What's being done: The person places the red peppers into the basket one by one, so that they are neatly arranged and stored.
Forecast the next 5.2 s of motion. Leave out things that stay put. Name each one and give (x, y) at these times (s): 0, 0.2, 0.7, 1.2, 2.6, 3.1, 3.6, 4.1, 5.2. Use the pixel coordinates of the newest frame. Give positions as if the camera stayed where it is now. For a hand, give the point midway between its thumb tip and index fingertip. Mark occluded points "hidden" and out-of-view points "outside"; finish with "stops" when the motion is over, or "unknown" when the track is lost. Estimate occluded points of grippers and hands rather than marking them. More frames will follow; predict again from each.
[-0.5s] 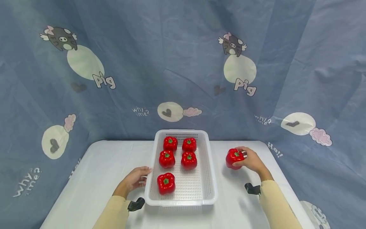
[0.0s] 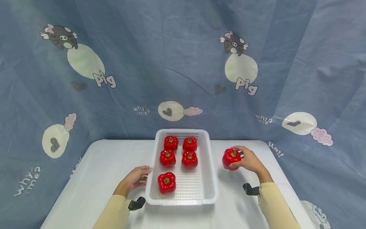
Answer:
red bell pepper: (232, 159) (230, 159) (222, 158) (219, 157) (195, 169) (196, 173) (196, 174) (195, 176) (196, 178)
right hand: (225, 156) (223, 156) (216, 155) (213, 155) (189, 166) (190, 170) (189, 172) (188, 176) (188, 176)

